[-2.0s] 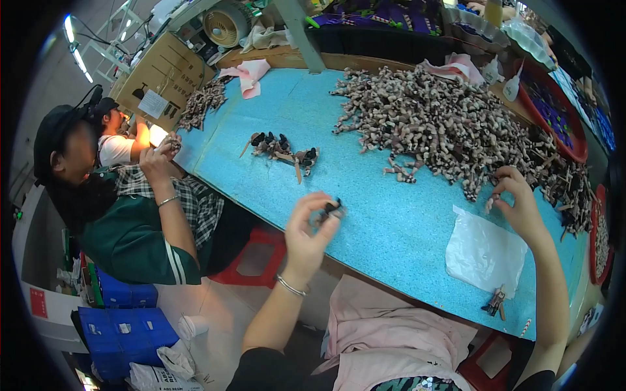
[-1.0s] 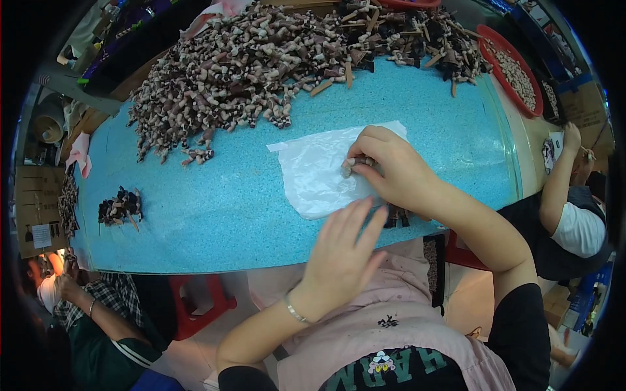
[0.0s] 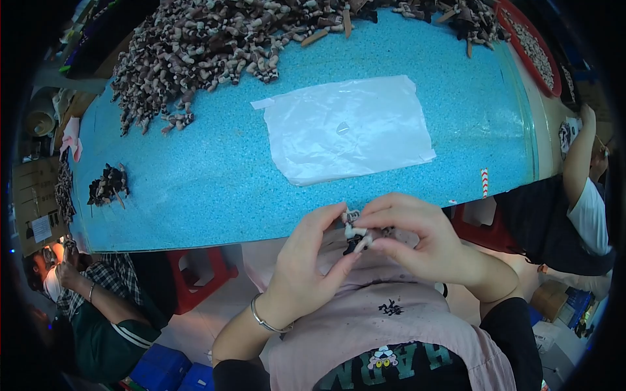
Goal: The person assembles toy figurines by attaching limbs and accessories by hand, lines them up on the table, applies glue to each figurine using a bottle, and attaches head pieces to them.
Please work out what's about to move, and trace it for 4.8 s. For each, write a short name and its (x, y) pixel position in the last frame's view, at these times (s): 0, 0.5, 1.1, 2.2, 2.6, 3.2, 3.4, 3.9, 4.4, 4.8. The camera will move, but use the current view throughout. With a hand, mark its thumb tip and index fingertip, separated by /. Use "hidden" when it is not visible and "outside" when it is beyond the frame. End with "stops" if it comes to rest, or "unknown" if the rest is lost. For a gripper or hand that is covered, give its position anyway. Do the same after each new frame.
toy figurine with sword: (352, 227) (352, 230) (351, 232) (366, 260) (352, 254) (349, 258) (350, 256) (337, 252) (133, 192) (98, 187)
small toy limb piece: (364, 236) (357, 241) (357, 239) (356, 268) (346, 264) (345, 270) (346, 268) (347, 257) hidden hidden
left hand: (352, 256)/(342, 207) (351, 256)/(342, 212) (344, 238)/(344, 224) (360, 279)/(360, 251) (356, 282)/(348, 228) (358, 291)/(349, 249) (360, 285)/(350, 246) (357, 267)/(347, 240) (153, 193)/(137, 183) (119, 189)/(107, 177)
right hand: (377, 243)/(361, 224) (370, 249)/(358, 231) (364, 250)/(361, 232) (364, 259)/(376, 266) (359, 277)/(356, 246) (360, 268)/(344, 241) (361, 265)/(343, 240) (357, 252)/(343, 228) (338, 245)/(321, 242) (333, 244)/(317, 239)

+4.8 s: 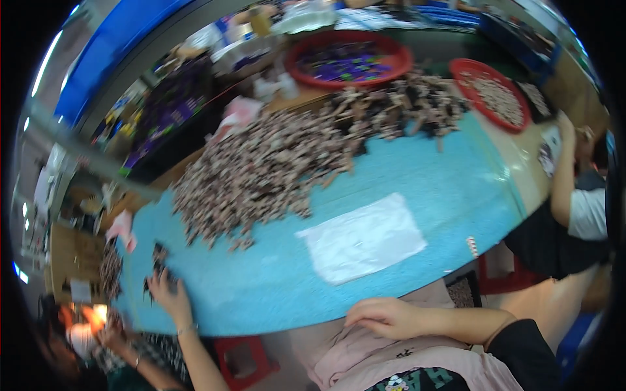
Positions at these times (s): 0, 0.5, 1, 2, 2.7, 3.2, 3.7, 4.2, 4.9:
bunch of toy figurines: hidden (441, 97) (441, 144) (461, 184) (465, 178) stops
headless toy figurine: hidden hidden hidden (331, 294) (341, 301) (347, 301) hidden hidden hidden
headless toy figurine: hidden hidden hidden hidden (392, 274) (368, 297) stops
headless toy figurine: hidden hidden hidden hidden hidden hidden hidden (471, 218) (404, 268)
left hand: (178, 284)/(167, 272) (356, 240)/(365, 221) (443, 153)/(442, 127) (333, 294)/(329, 291) (343, 316)/(337, 285) (353, 317)/(345, 288) (362, 316)/(351, 285) (365, 312)/(359, 280) (363, 313)/(361, 281)
right hand: (364, 320)/(351, 318) (435, 95)/(445, 87) (446, 146)/(446, 134) (456, 198)/(447, 183) (400, 266)/(387, 255) (372, 292)/(353, 285) (447, 224)/(451, 210) (473, 232)/(470, 205) (414, 283)/(398, 259)

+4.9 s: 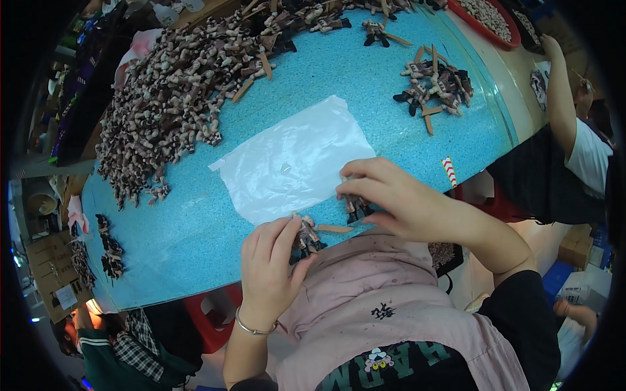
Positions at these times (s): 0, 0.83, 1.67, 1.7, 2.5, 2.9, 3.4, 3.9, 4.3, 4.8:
headless toy figurine: hidden hidden (276, 247) (276, 247) (276, 247) (276, 247) (276, 247) (282, 251) (270, 245) (261, 247)
headless toy figurine: (355, 200) hidden (334, 220) (334, 220) (334, 220) (334, 220) (334, 220) (334, 220) (325, 222) (318, 225)
headless toy figurine: hidden hidden (226, 221) (216, 238) (241, 252) (243, 253) (243, 255) (238, 254) (233, 253) (227, 252)
headless toy figurine: hidden (453, 103) (464, 134) (457, 144) (358, 203) (358, 203) (358, 203) (358, 197) (353, 203) (347, 209)
headless toy figurine: hidden hidden (441, 98) (441, 98) (437, 100) (411, 132) (404, 179) (395, 181) (387, 183) (378, 185)
left hand: (310, 258)/(298, 220) (362, 198)/(371, 157) (240, 235)/(222, 197) (233, 252)/(213, 218) (237, 263)/(220, 242) (243, 264)/(227, 242) (252, 271)/(233, 246) (302, 267)/(273, 227) (295, 262)/(267, 226) (205, 258)/(191, 244)
right hand: (371, 219)/(344, 189) (449, 116)/(453, 98) (461, 158)/(457, 115) (456, 169)/(449, 121) (441, 114)/(437, 92) (437, 151)/(424, 119) (420, 200)/(402, 164) (368, 241)/(340, 193) (351, 247)/(319, 204) outside

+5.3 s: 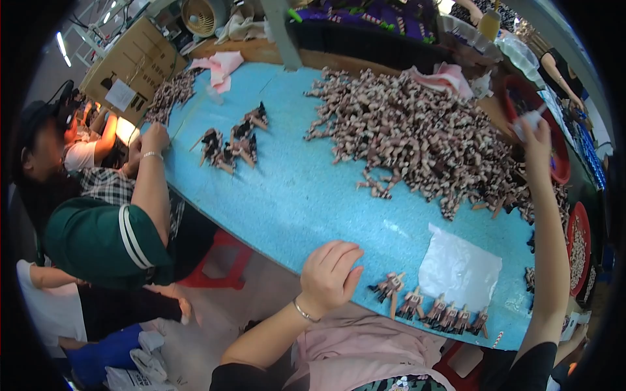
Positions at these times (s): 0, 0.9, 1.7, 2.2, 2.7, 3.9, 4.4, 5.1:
white glue bottle: (528, 123) (451, 313) (438, 312) (441, 313) (466, 330) (469, 334) (483, 338) (480, 338)
right hand: (522, 121)/(523, 117) (447, 311)/(452, 302) (425, 313)/(431, 302) (426, 313)/(433, 305) (456, 331)/(461, 325) (452, 335)/(459, 328) (469, 338)/(475, 332) (464, 337)/(470, 332)

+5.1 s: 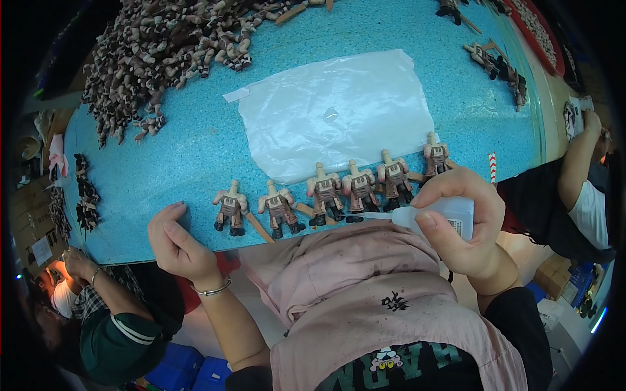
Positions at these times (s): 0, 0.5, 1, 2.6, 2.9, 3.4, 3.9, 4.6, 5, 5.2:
white glue bottle: (438, 218) (480, 216) (466, 215) (494, 211) (518, 205) (520, 202) (516, 202) outside outside outside
right hand: (414, 219)/(420, 204) (461, 216)/(467, 199) (448, 214)/(452, 200) (479, 205)/(484, 194) (506, 197)/(508, 189) (508, 192)/(512, 185) (505, 192)/(509, 187) outside outside unknown

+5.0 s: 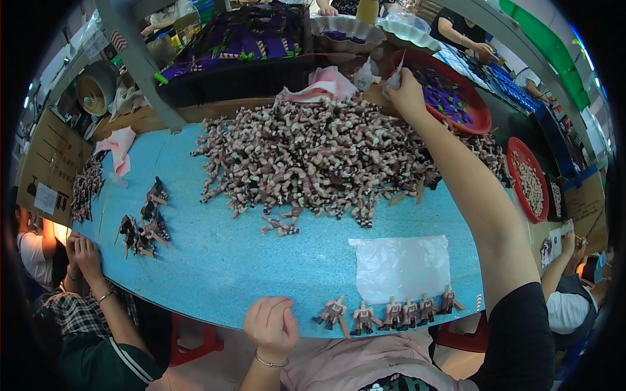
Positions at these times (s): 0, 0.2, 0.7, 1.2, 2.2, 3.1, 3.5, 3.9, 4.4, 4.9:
headless toy figurine: (333, 313) (333, 313) (333, 313) (333, 313) (333, 313) (347, 350) stops
small toy limb piece: hidden hidden hidden (384, 208) (410, 260) (365, 358) (351, 363) stops
left hand: (286, 306)/(289, 303) (287, 307)/(290, 304) (283, 302)/(286, 300) (279, 300)/(284, 297) (312, 327)/(311, 290) (339, 367)/(340, 335) (344, 369)/(347, 338) (349, 370)/(347, 338) (350, 369)/(345, 341) (340, 357)/(341, 343)
right hand: (384, 88)/(393, 74) (400, 88)/(411, 71) (371, 211)/(370, 207) (394, 217)/(393, 205) (411, 264)/(412, 257) (376, 363)/(370, 352) (359, 367)/(355, 355) (358, 365)/(354, 353) stops

